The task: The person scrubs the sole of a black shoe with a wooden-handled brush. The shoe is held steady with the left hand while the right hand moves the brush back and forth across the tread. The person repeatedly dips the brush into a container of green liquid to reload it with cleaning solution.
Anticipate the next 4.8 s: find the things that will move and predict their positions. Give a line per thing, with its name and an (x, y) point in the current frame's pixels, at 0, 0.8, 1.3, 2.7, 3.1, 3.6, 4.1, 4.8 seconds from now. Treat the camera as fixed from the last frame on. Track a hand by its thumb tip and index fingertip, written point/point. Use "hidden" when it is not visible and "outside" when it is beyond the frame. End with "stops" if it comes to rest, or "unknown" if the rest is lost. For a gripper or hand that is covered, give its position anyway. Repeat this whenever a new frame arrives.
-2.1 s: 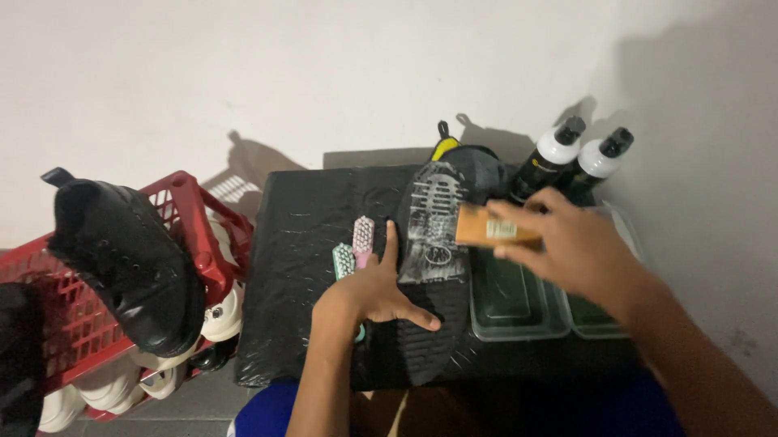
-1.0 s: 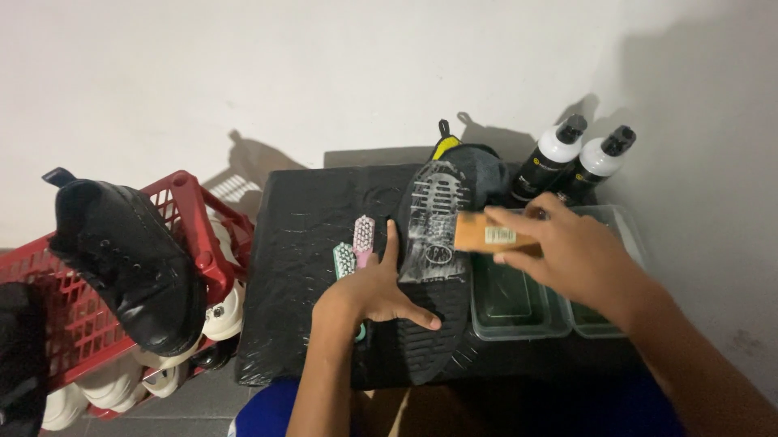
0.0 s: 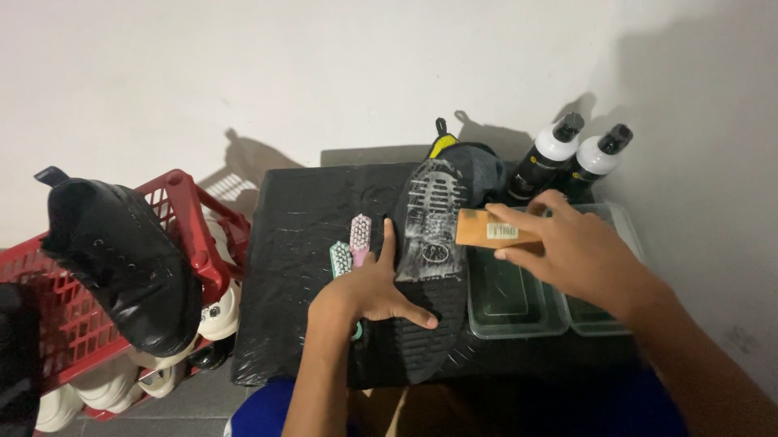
wooden scrub brush: (498, 231) (490, 234) (481, 234) (455, 200) (457, 195) stops
right hand: (504, 255)/(493, 203) (495, 258)/(483, 207) (487, 261)/(477, 210) (455, 228)/(456, 180) (452, 223)/(455, 177) (460, 213)/(468, 166) (455, 211)/(462, 168) (454, 215)/(459, 172)

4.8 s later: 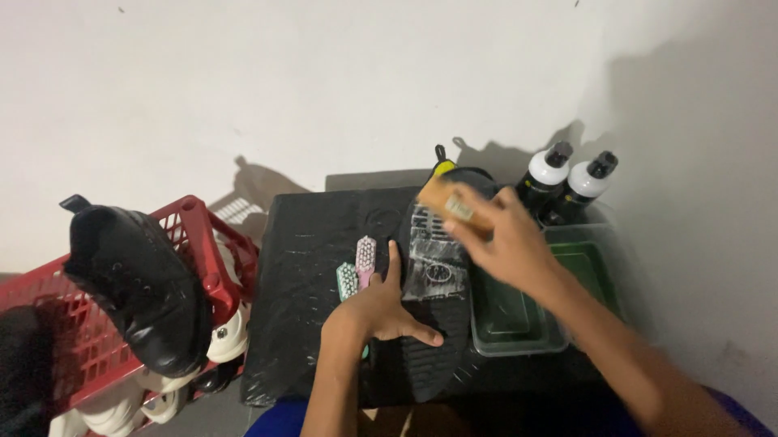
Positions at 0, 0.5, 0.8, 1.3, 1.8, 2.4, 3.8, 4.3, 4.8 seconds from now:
wooden scrub brush: (457, 208) (452, 215) (458, 208) (446, 216) (446, 230) (452, 228) (455, 204) (448, 217) (444, 230)
right hand: (453, 231)/(457, 191) (449, 238)/(452, 200) (455, 230)/(461, 190) (444, 242)/(445, 197) (447, 255)/(442, 212) (452, 251)/(448, 207) (449, 227)/(453, 187) (448, 242)/(446, 197) (447, 256)/(442, 213)

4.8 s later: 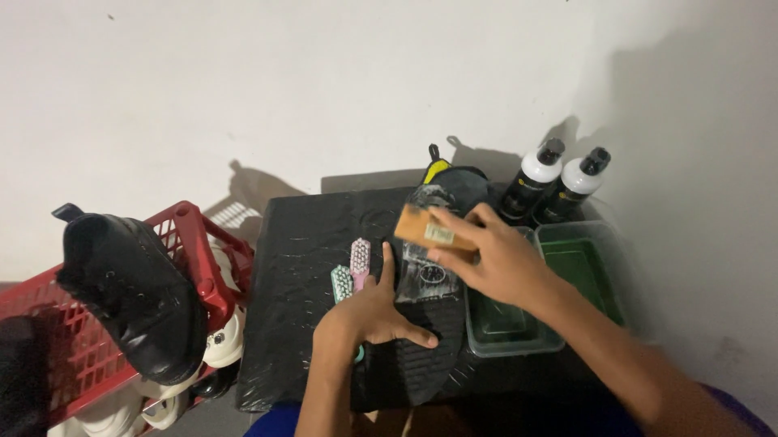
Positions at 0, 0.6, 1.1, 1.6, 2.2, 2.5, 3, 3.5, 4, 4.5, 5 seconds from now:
wooden scrub brush: (436, 232) (449, 227) (445, 238) (459, 210) (455, 209) (452, 210) (449, 212) (436, 236) (431, 270) (433, 280) (436, 273)
right hand: (439, 259)/(434, 214) (446, 255)/(443, 210) (448, 265)/(440, 220) (455, 237)/(462, 192) (450, 236)/(458, 192) (447, 239)/(453, 193) (444, 237)/(449, 194) (435, 260)/(432, 215) (436, 297)/(422, 252) (439, 308)/(419, 259) (443, 304)/(425, 256)

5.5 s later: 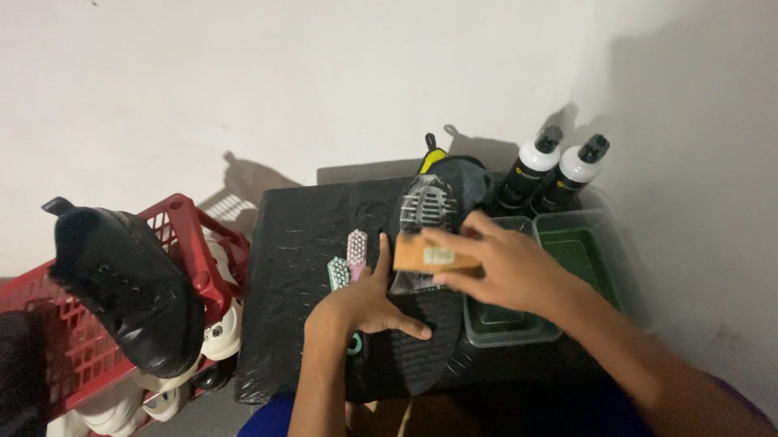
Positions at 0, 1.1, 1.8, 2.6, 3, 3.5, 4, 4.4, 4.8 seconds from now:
wooden scrub brush: (436, 255) (443, 257) (454, 262) (470, 268) (480, 247) (484, 244) (481, 257) (480, 243) (475, 254)
right hand: (444, 286)/(427, 235) (453, 288)/(435, 236) (460, 292)/(443, 242) (476, 296)/(458, 246) (488, 273)/(471, 221) (492, 267)/(472, 216) (485, 284)/(466, 235) (484, 267)/(467, 218) (481, 279)/(463, 230)

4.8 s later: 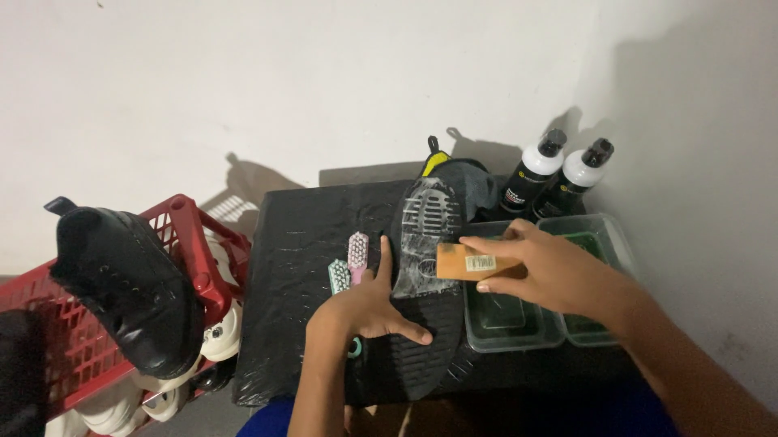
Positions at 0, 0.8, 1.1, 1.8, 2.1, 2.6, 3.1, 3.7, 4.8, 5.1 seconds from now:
wooden scrub brush: (479, 262) (471, 253) (466, 256) (457, 239) (452, 222) (445, 197) (439, 199) (442, 200) (457, 194) (457, 191)
right hand: (485, 288)/(467, 237) (478, 277)/(461, 229) (472, 281)/(457, 233) (463, 265)/(450, 217) (454, 249)/(445, 202) (444, 226)/(445, 175) (437, 225)/(433, 175) (440, 230)/(440, 181) (454, 216)/(460, 174) (452, 216)/(460, 171)

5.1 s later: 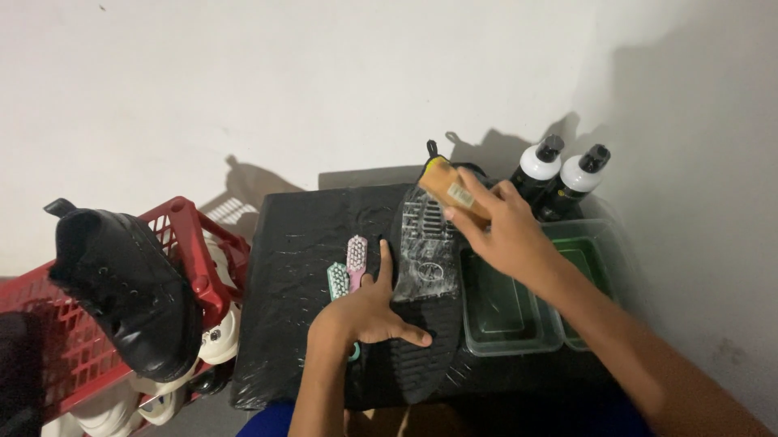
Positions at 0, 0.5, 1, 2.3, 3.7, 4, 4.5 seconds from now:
wooden scrub brush: (457, 193) (452, 196) (436, 228) (476, 215) (482, 222) stops
right hand: (452, 217)/(460, 174) (445, 220)/(455, 178) (440, 257)/(432, 208) (472, 244)/(479, 201) (482, 247)/(483, 198) (486, 252)/(484, 203) (480, 254)/(479, 203)

